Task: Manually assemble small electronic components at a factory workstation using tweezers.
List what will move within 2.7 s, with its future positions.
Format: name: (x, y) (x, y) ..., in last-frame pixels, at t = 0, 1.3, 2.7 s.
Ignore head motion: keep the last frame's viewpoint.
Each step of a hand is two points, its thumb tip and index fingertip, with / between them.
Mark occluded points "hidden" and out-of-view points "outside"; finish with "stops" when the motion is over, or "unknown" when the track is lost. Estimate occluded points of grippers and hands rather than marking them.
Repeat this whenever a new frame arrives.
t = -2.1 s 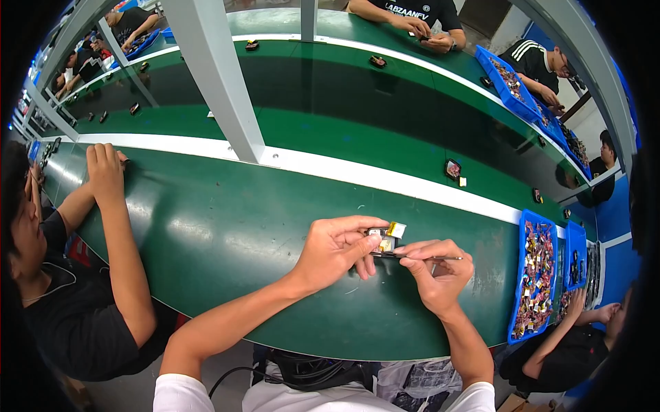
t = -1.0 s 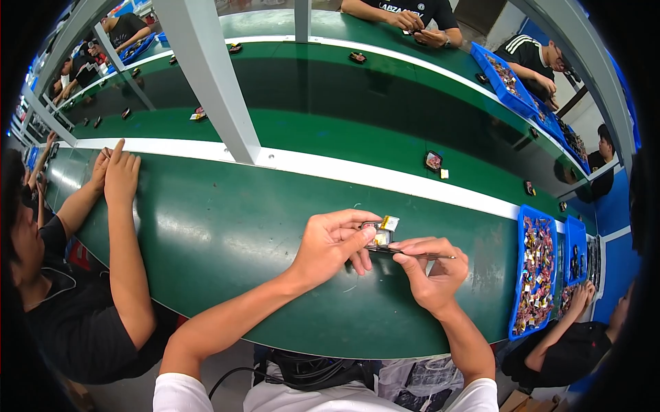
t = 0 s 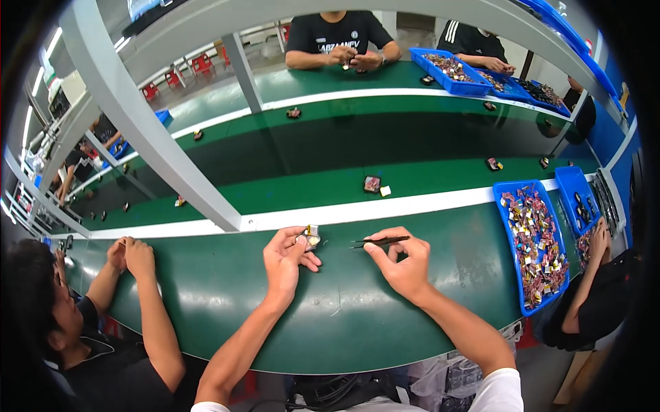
black tweezers: (379, 242) (388, 244) (396, 239)
small black module with circuit board and battery: (308, 239) (270, 183) (270, 183)
left hand: (303, 234)/(307, 227) (367, 257)/(363, 256) (368, 251)/(372, 248)
right hand: (370, 245)/(376, 242) (377, 249)/(380, 239) (392, 242)/(384, 222)

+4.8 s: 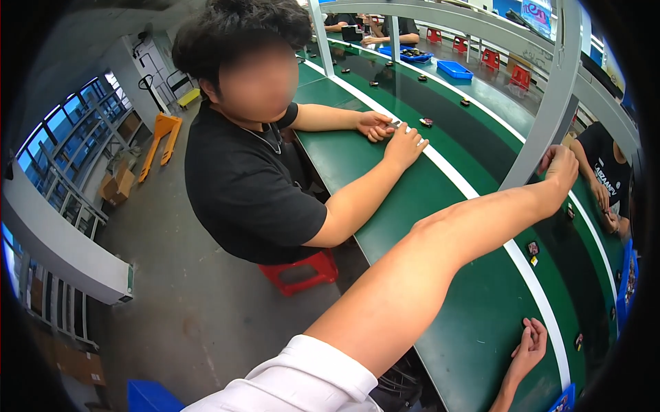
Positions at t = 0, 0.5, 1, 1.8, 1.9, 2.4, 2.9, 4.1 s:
small black module with circuit board and battery: (579, 341) (579, 341) (579, 341) (579, 341) (579, 341) (579, 341) (570, 311) (532, 305)
left hand: (554, 176)/(551, 168) (555, 255)/(560, 249) (513, 320)/(513, 320) (506, 296)/(503, 303) (505, 293)/(502, 300) (572, 289)/(571, 286) (564, 307)/(561, 303) (515, 303)/(515, 301)
right hand: (531, 326)/(534, 319) (526, 328)/(532, 318) (529, 329)/(527, 319) (520, 327)/(520, 327) (517, 324)/(518, 324) (516, 320)/(519, 318) (519, 322)/(519, 322) (533, 333)/(535, 329)

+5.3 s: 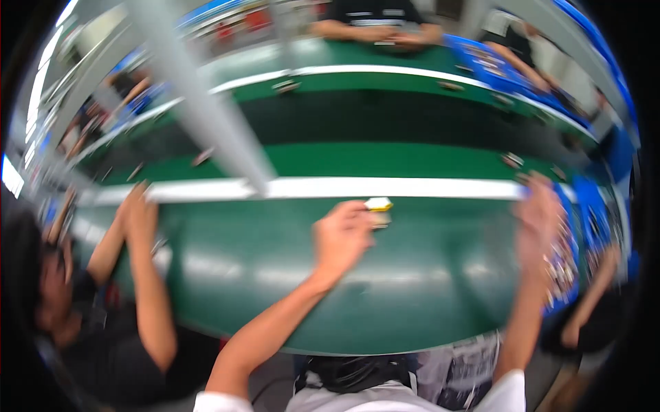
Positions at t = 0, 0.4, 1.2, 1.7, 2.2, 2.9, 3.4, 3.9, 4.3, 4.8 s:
black tweezers: hidden hidden (499, 170) (442, 183) (406, 191) (415, 202) (409, 222) stops
small black module with circuit board and battery: (377, 215) (365, 212) (362, 209) (360, 210) (359, 204) (355, 208) (354, 210) (363, 215) (370, 218) (369, 218)
left hand: (375, 214)/(374, 207) (371, 210)/(370, 204) (349, 207)/(348, 201) (346, 206)/(347, 201) (339, 196)/(339, 194) (345, 207)/(345, 204) (355, 213)/(358, 208) (361, 219)/(363, 213) (364, 221)/(367, 215) (362, 220)/(370, 213)
right hand: (540, 198)/(540, 184) (607, 272)/(617, 248) (507, 155)/(465, 172) (140, 399)/(165, 393) (394, 207)/(377, 217) (405, 207)/(405, 202) (390, 229)/(400, 220) stops

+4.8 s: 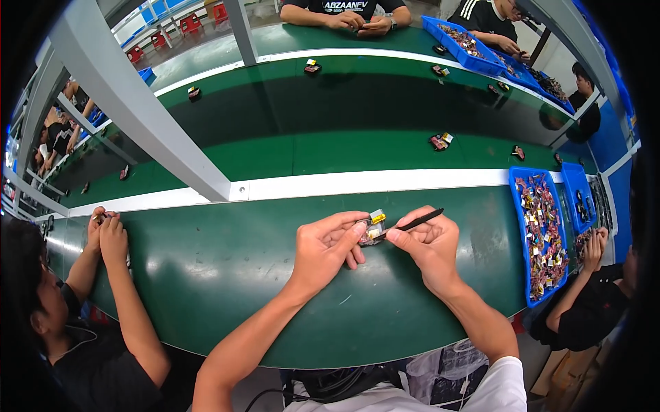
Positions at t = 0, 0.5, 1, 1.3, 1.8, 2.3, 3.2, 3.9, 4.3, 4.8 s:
black tweezers: (409, 225) (409, 232) (408, 233) (407, 230) (403, 238) (397, 255) (418, 222) (431, 206) (410, 228) (411, 229)
small black module with circuit board and battery: (372, 230) (370, 234) (367, 231) (364, 232) (363, 230) (363, 235) hidden (288, 147) stops
small black module with circuit board and battery: (440, 141) (440, 141) (440, 141) (440, 141) (440, 141) (440, 141) (440, 141) (403, 201) (388, 236) (387, 236)
left hand: (360, 226)/(366, 218) (360, 227)/(368, 218) (360, 226)/(368, 218) (360, 226)/(367, 218) (357, 225)/(364, 218) (365, 235)/(365, 221) (308, 121)/(296, 120) (366, 190)/(358, 193) (363, 228)/(360, 226) (367, 231)/(363, 224)
right hand: (391, 232)/(399, 224) (388, 238)/(397, 231) (389, 236)/(398, 230) (389, 236)/(397, 229) (385, 243)/(394, 236) (384, 252)/(384, 253) (399, 224)/(409, 218) (414, 213)/(422, 205) (393, 236)/(402, 226) (393, 236)/(403, 225)

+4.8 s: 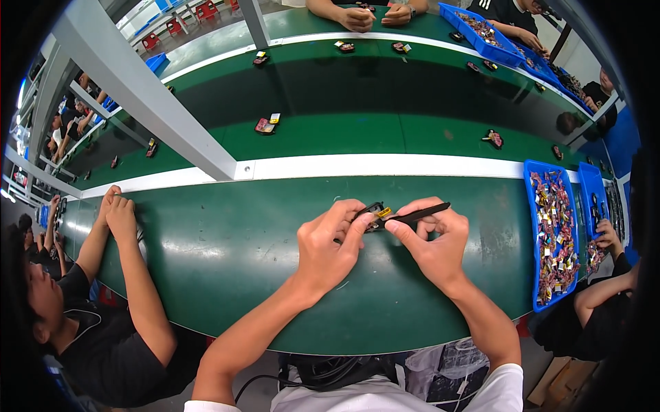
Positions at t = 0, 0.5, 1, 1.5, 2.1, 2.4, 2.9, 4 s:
black tweezers: (412, 215) (417, 211) (420, 223) (419, 227) (417, 223) (414, 229) (409, 244) (420, 213)
small black module with circuit board and battery: (373, 217) (377, 219) (380, 220) (378, 218) (377, 220) (378, 221) (373, 222) (292, 127)
left hand: (366, 215)/(362, 208) (369, 218)/(367, 207) (366, 211)/(375, 208) (366, 209)/(371, 202) (363, 209)/(370, 206) (364, 209)/(371, 207) (373, 221)/(370, 209) (411, 114)/(410, 108)
right hand: (393, 221)/(404, 211) (398, 218)/(406, 209) (399, 225)/(408, 219) (398, 228)/(407, 224) (395, 229)/(405, 220) (392, 233)/(401, 229) (390, 241)/(392, 241) (406, 214)/(417, 211)

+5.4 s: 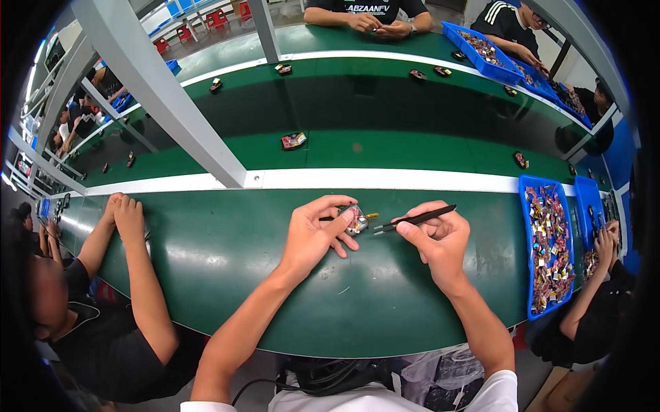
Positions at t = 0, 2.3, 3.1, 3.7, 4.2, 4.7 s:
black tweezers: (415, 219) (414, 232) (413, 232) (409, 241) (405, 249) (412, 225)
small black module with circuit board and battery: (354, 219) (371, 226) (372, 225) (370, 225) (371, 227) (352, 172)
left hand: (352, 213)/(354, 203) (362, 222)/(373, 214) (366, 224)/(372, 215) (366, 225)/(371, 215) (367, 227)/(371, 215) (324, 166)/(327, 166)
right hand: (402, 226)/(409, 216) (392, 235)/(400, 230) (392, 236)/(401, 231) (388, 242)/(397, 236) (388, 247)/(394, 246) (397, 229)/(410, 221)

